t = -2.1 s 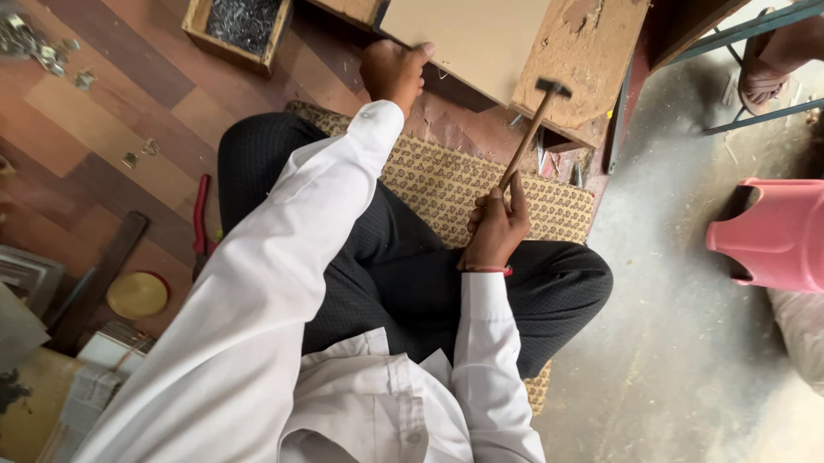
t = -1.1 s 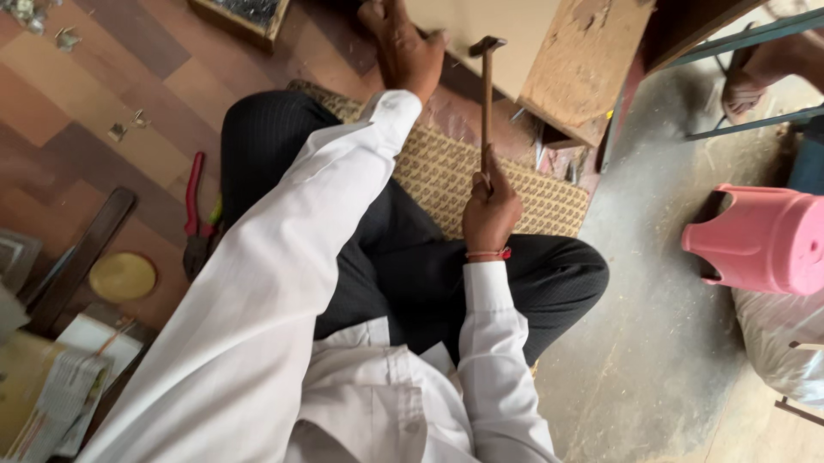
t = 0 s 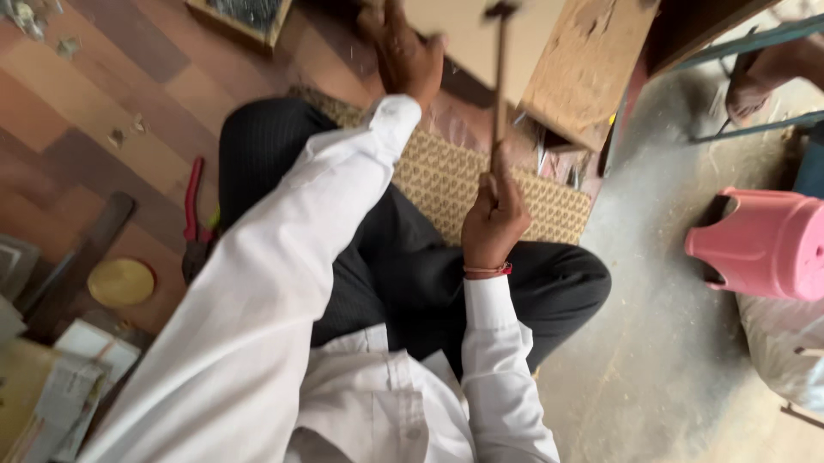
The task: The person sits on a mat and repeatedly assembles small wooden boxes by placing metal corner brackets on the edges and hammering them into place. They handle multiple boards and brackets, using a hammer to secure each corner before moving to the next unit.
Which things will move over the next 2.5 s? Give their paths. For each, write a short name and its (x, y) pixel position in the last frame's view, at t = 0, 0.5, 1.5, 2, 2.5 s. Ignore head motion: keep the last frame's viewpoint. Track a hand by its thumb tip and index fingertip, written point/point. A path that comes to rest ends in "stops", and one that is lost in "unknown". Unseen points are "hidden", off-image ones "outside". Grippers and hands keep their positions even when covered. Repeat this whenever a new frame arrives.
small wooden-handled hammer: (500, 93) (487, 113) (547, 138) (492, 215) (492, 215)
square tan fibreboard panel: (476, 32) (484, 22) outside (549, 36) hidden
left hand: (442, 32)/outside (440, 35)/outside (455, 36)/(447, 23) outside (417, 3)/(424, 14)
right hand: (484, 182)/(498, 150) (484, 180)/(499, 152) (521, 153)/(517, 141) (580, 99)/(574, 95) outside

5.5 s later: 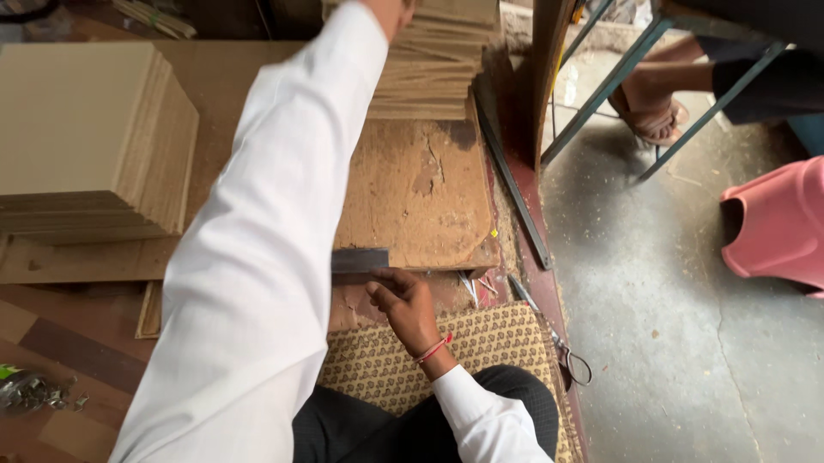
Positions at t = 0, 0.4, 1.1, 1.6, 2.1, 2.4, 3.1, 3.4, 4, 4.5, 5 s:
small wooden-handled hammer: hidden (424, 224) (445, 254) (439, 262) (443, 253) stops
square tan fibreboard panel: (67, 118) (67, 118) (76, 165) (61, 201) (288, 206) (334, 239) (319, 210) (323, 221) (332, 232) (328, 218) (301, 227)
left hand: outside (401, 277)/(402, 263) (113, 155)/(69, 164) (101, 206)/(101, 198) (238, 269)/(238, 250) (234, 269)/(257, 256) (237, 274)/(271, 250) (289, 262)/(277, 240) (303, 267)/(288, 244) (303, 259)/(279, 238) (171, 405)/(164, 388)
right hand: (371, 284)/(372, 268) (412, 259)/(399, 254) (442, 257)/(459, 247) (447, 247)/(456, 235) (454, 237)/(432, 226) (415, 255)/(407, 242) (384, 256)/(363, 238) (376, 266)/(386, 243) (389, 260)/(393, 243) (393, 261)/(398, 238) (427, 317)/(383, 325)

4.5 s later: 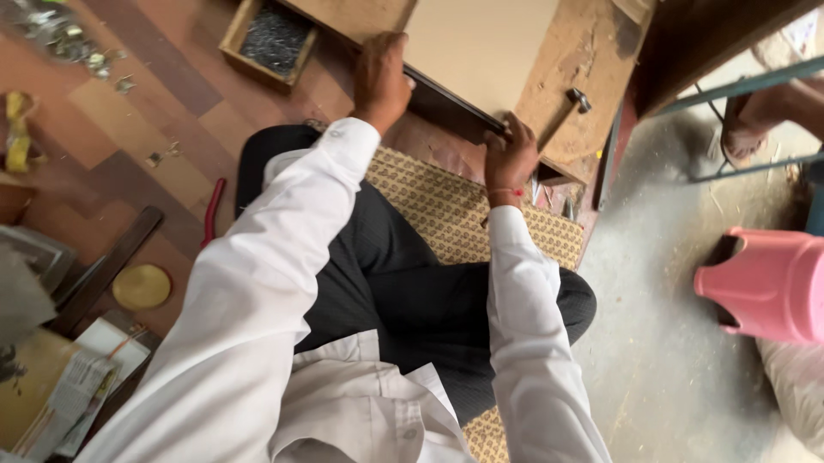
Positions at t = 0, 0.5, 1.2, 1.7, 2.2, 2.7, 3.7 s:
small metal bracket: hidden hidden hidden hidden (294, 108) (412, 184) (419, 223)
left hand: (410, 74)/(404, 34) (265, 142)/(267, 120) (149, 141)/(147, 131) (131, 72)/(120, 65) (273, 103)/(283, 98) (402, 174)/(408, 171) (420, 208)/(425, 210)
right hand: (490, 129)/(512, 109) (496, 196)/(443, 182) (467, 192)/(437, 189) (463, 193)/(436, 194) (408, 180)/(404, 173) (422, 192)/(413, 191) (435, 220)/(411, 214)

